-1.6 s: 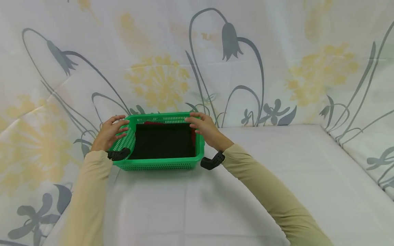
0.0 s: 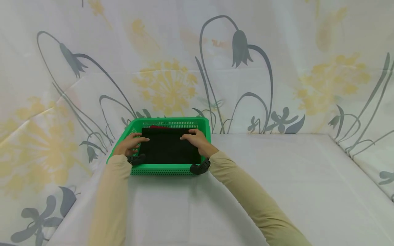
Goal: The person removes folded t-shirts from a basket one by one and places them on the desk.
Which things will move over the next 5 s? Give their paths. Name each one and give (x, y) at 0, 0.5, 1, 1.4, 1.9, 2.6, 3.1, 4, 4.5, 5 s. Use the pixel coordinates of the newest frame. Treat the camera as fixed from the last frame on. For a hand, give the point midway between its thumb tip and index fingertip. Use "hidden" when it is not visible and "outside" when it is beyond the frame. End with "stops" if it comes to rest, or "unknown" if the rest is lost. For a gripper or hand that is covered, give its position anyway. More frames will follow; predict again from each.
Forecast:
left hand: (147, 136) (147, 138) (146, 138) (147, 137) (148, 140) (150, 141) (155, 140) (153, 141) (156, 139) (154, 134)

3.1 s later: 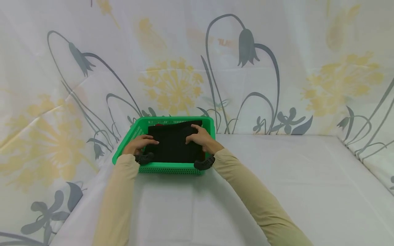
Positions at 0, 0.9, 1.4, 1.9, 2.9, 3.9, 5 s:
black folded t-shirt: (174, 143) (177, 143) (178, 142) (177, 140) (180, 138) (194, 134) (224, 136)
left hand: (159, 139) (158, 140) (161, 138) (159, 133) (160, 125) (170, 122) (195, 121)
right hand: (190, 132) (193, 131) (194, 130) (194, 127) (202, 122) (219, 119) (250, 121)

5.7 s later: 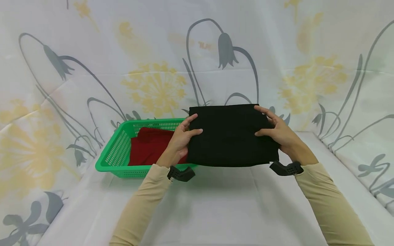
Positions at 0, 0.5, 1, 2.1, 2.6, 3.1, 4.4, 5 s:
black folded t-shirt: (230, 135) (246, 135) (256, 138) (263, 145) (263, 150) (263, 150) (264, 153) (265, 154)
left hand: (202, 121) (217, 122) (227, 126) (237, 135) (238, 139) (240, 142) (238, 150) (235, 148)
right hand: (254, 120) (271, 120) (279, 123) (284, 130) (283, 134) (282, 136) (284, 144) (289, 139)

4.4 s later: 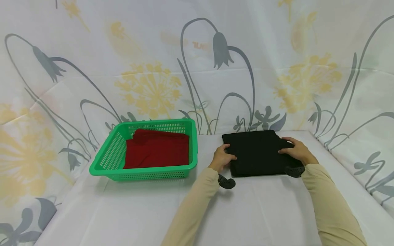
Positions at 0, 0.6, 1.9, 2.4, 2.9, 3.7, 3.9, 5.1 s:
left hand: (234, 151) (232, 149) (229, 148) (217, 150) (197, 144) (161, 130) (156, 126) (137, 123)
right hand: (281, 143) (285, 138) (269, 136) (261, 137) (243, 136) (205, 122) (198, 119) (177, 126)

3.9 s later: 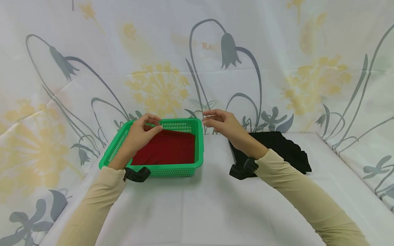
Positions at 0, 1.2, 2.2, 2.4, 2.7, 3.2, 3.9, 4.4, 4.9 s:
left hand: (164, 124) (145, 122) (144, 133) (145, 134) (144, 135) (146, 140) stops
right hand: (205, 118) (184, 125) (182, 131) (182, 131) (182, 134) (182, 137) (180, 140) stops

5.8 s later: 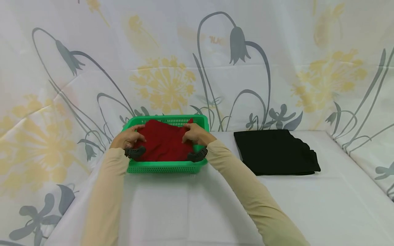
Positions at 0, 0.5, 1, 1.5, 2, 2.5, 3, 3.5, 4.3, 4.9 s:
red folded t-shirt: (165, 141) (167, 140) (169, 137) (175, 132) (190, 129) (206, 133) (219, 138) (236, 148) (266, 174) (284, 189)
left hand: (147, 132) (148, 128) (150, 125) (153, 119) (164, 117) (178, 122) (187, 125) (203, 134) (229, 157) (246, 173)
right hand: (185, 132) (187, 129) (191, 123) (198, 118) (216, 114) (232, 116) (246, 121) (264, 133) (294, 156) (311, 171)

